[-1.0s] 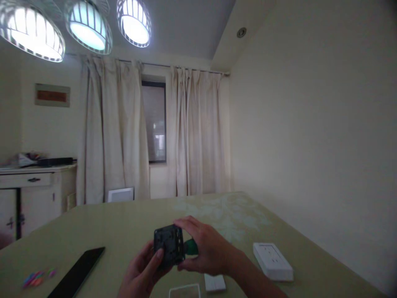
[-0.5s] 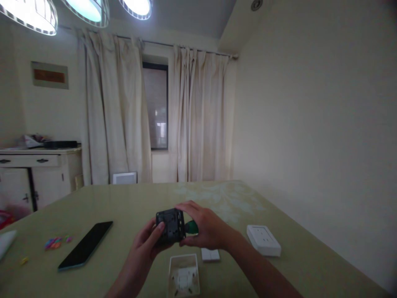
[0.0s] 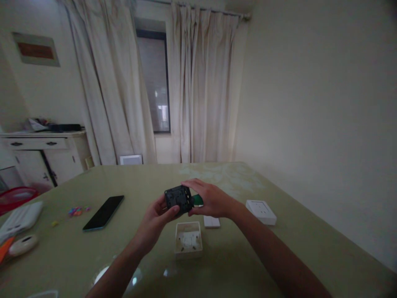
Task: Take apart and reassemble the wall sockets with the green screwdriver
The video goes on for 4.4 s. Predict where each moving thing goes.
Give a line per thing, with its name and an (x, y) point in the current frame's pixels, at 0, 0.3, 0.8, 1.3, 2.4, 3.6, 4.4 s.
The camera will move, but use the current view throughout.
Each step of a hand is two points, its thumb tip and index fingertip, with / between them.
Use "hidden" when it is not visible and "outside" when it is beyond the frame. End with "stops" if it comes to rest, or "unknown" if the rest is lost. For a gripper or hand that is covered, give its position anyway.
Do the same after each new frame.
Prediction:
black socket module: (178, 200) (184, 202) (188, 217) (188, 218) (191, 224) (184, 237) (192, 253)
green screwdriver: (197, 201) (197, 202) (200, 199) (201, 201) (201, 198) (190, 228) (193, 236)
white socket back box: (188, 239) (188, 239) (188, 239) (188, 239) (188, 239) hidden (197, 269)
left hand: (179, 205)/(179, 192) (177, 210)/(182, 200) (175, 222)/(184, 215) (176, 222)/(185, 218) (179, 225)/(190, 220) (184, 256)/(188, 225) (187, 279)/(189, 239)
right hand: (188, 217)/(180, 184) (181, 222)/(178, 187) (187, 218)/(181, 202) (189, 219)/(184, 206) (188, 213)/(191, 210) (189, 258)/(186, 227) (192, 267)/(193, 242)

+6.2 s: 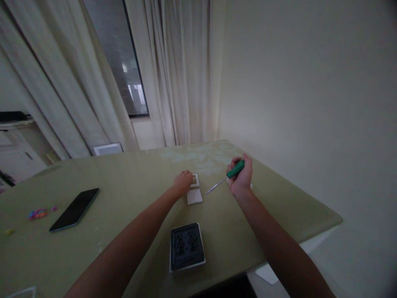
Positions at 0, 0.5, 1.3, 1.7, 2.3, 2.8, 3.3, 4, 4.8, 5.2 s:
green screwdriver: (230, 174) (228, 176) (216, 222) (220, 226) (221, 225) (221, 227) (219, 223) stops
small metal screw: hidden (176, 227) hidden hidden hidden hidden (161, 230) hidden hidden hidden
left hand: (197, 181)/(195, 176) (177, 220)/(174, 225) (168, 228)/(165, 234) (171, 236)/(175, 233) (173, 234)/(176, 233) (173, 238)/(177, 233) (163, 227)/(166, 221) (175, 244)/(177, 247) (177, 256)/(172, 253) (176, 254)/(170, 253)
right hand: (246, 151)/(236, 162) (243, 151)/(233, 164) (186, 216)/(190, 216) (201, 236)/(190, 225) (202, 244)/(195, 226) (203, 250)/(191, 226) (194, 243)/(187, 220) (192, 237)/(186, 216) stops

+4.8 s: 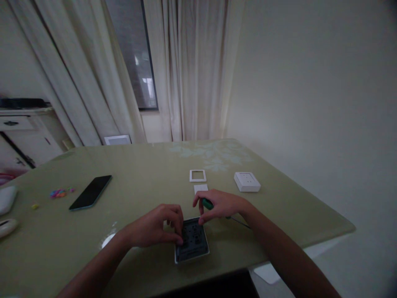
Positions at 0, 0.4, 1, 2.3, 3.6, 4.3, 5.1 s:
black socket module: (192, 239) (191, 240) (191, 239) (191, 238) (191, 240) (187, 216) (186, 214)
green screwdriver: (226, 215) (226, 215) (199, 192) (188, 202) (180, 210) (175, 193) (173, 192)
white socket back box: (192, 247) (192, 247) (192, 247) (196, 246) (195, 247) (191, 226) (190, 224)
left hand: (186, 244)/(181, 241) (185, 242)/(179, 241) (185, 225)/(187, 221) (189, 266)/(198, 218) (188, 266)/(200, 216) (186, 233)/(189, 208) (185, 230)/(186, 208)
right hand: (199, 226)/(194, 208) (198, 226)/(194, 209) (196, 161)/(197, 172) (185, 172)/(186, 182) (170, 187)/(173, 194) (167, 183)/(157, 174) (167, 184)/(154, 173)

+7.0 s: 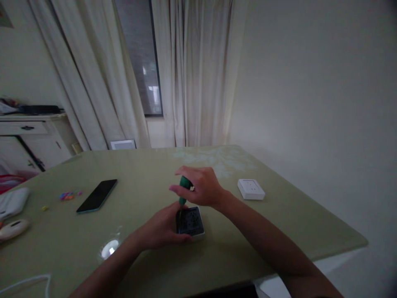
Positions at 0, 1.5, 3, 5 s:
black socket module: (190, 221) (189, 220) (190, 222) (199, 232)
green screwdriver: (183, 198) (182, 196) (177, 197) (228, 201)
white socket back box: (194, 232) (193, 231) (193, 233) (198, 240)
left hand: (188, 238)/(189, 213) (189, 238)/(188, 213) (188, 238)/(189, 213) (202, 180)/(201, 175)
right hand: (172, 184)/(172, 175) (174, 186)/(161, 170) (168, 193)/(157, 173) (222, 173)/(220, 179)

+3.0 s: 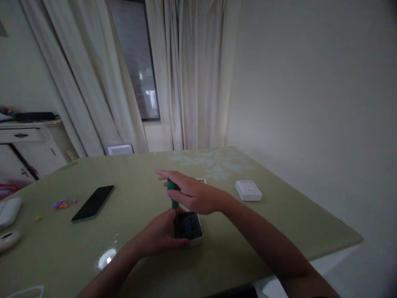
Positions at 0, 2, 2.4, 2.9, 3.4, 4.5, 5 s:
black socket module: (188, 226) (197, 235) stops
green screwdriver: (174, 201) (226, 203) (225, 206) (223, 207) (221, 208) stops
white socket back box: (192, 237) (196, 244) stops
small metal screw: hidden hidden (199, 198) (196, 206) (202, 218) hidden hidden
left hand: (187, 243)/(188, 217) (200, 183)/(199, 178) (196, 195)/(198, 199) (194, 208)/(197, 208) (200, 214)/(201, 217) (202, 221)/(205, 229) (204, 224)/(204, 232)
right hand: (165, 197)/(154, 177) (219, 176)/(218, 181) (218, 179)/(217, 184) (216, 181)/(216, 186) stops

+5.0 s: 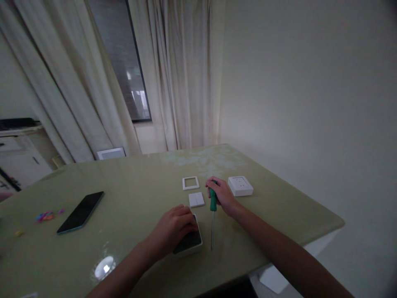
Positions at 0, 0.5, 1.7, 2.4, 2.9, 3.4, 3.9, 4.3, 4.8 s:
black socket module: (189, 238) (189, 238) (173, 223) (173, 224) (173, 222) (174, 220) (173, 218) stops
green screwdriver: (213, 207) (213, 207) (177, 192) (178, 192) (174, 194) (174, 195) (175, 188) (176, 188) (176, 191)
white socket back box: (189, 245) (189, 245) (179, 231) (178, 232) (179, 231) (180, 229) stops
left hand: (197, 223)/(197, 230) (199, 231)/(196, 234) (179, 241)/(185, 210) (179, 242)/(185, 211) (182, 238)/(185, 209) (183, 235)/(184, 208) (183, 232)/(184, 207) stops
right hand: (206, 181)/(206, 186) (205, 181)/(206, 186) (167, 173)/(171, 178) (168, 172)/(172, 177) (167, 182)/(156, 181) (162, 187)/(157, 178) (171, 183)/(162, 174) (167, 183)/(163, 177) (166, 182)/(162, 175)

